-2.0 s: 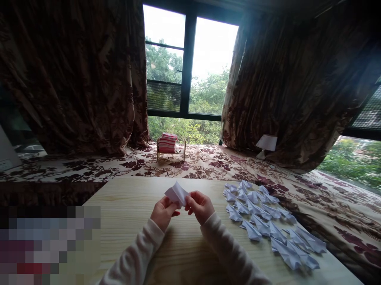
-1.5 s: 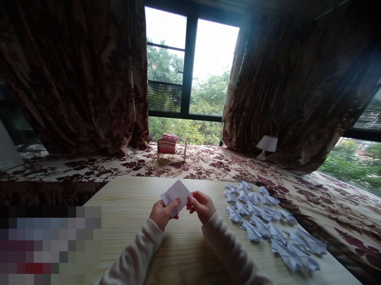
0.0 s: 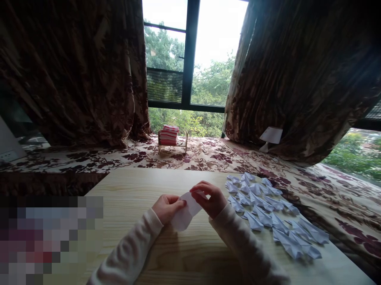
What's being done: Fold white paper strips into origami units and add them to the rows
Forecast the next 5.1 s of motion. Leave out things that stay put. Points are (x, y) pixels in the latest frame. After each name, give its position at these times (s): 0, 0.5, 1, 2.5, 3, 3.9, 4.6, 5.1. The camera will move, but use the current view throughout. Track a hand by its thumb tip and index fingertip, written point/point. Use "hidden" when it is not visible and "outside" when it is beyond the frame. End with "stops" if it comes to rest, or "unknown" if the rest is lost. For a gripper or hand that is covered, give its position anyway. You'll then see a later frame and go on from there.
white origami paper: (186, 211) (180, 212) (179, 211) (180, 197) (189, 201) (186, 193) stops
left hand: (188, 202)/(189, 205) (184, 195)/(184, 201) (182, 194)/(184, 197) (176, 186)/(178, 188) (185, 191)/(188, 192) (180, 187)/(180, 186) (185, 189)/(187, 190) (186, 190)/(186, 191)
right hand: (194, 195)/(190, 193) (191, 197)/(183, 197) (190, 198)/(181, 199) (199, 184)/(196, 175) (193, 187)/(193, 186) (192, 185)/(194, 187) stops

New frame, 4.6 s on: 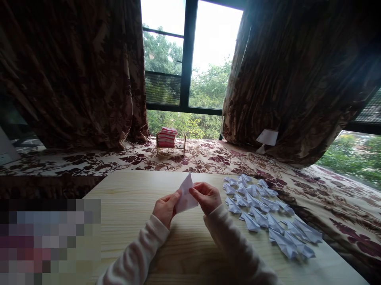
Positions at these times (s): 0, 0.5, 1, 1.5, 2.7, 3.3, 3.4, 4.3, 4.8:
white origami paper: (186, 196) (186, 197) (187, 198) (192, 203) (191, 205) (183, 211) (182, 211) (185, 203) (185, 200)
left hand: (183, 191)/(185, 192) (184, 192)/(184, 193) (185, 194)/(186, 192) (191, 197)/(193, 196) (189, 189)/(191, 196) (179, 193)/(178, 201) (179, 193)/(179, 199) (183, 199)/(188, 191) (181, 193)/(187, 188)
right hand: (190, 188)/(192, 192) (189, 189)/(192, 192) (191, 185)/(190, 182) (187, 190)/(188, 191) (190, 188)/(188, 195) (185, 195)/(179, 195) (185, 196)/(177, 196) (189, 194)/(180, 192) (189, 193)/(179, 192)

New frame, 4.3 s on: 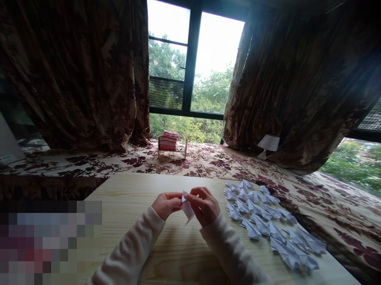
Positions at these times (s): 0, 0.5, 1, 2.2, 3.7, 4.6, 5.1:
white origami paper: (187, 207) (186, 204) (190, 207) (186, 212) (189, 198) (183, 205) (182, 203)
left hand: (184, 204)/(189, 195) (183, 197)/(189, 192) (187, 204)/(194, 201) (186, 195)/(188, 198) (185, 192)/(185, 193) stops
right hand: (190, 199)/(182, 196) (190, 198)/(181, 196) (191, 195)/(190, 198) (189, 198)/(189, 205) (194, 191)/(193, 189) (191, 200)/(182, 197) (190, 200)/(181, 197)

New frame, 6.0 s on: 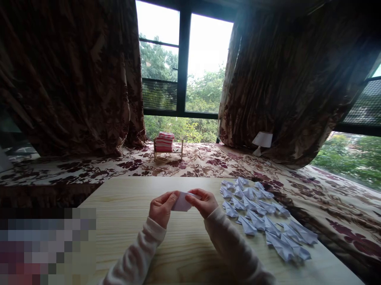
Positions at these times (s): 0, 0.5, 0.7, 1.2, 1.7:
white origami paper: (182, 202) (188, 202) (190, 204) (183, 197) (185, 199)
left hand: (179, 193)/(180, 192) (183, 197)/(183, 197) (185, 198)/(187, 198) (175, 196)/(175, 196) (180, 198)/(180, 200)
right hand: (186, 196)/(187, 195) (191, 192)/(193, 185) (186, 196)/(187, 195) (208, 179)/(204, 184) (195, 182)/(191, 189)

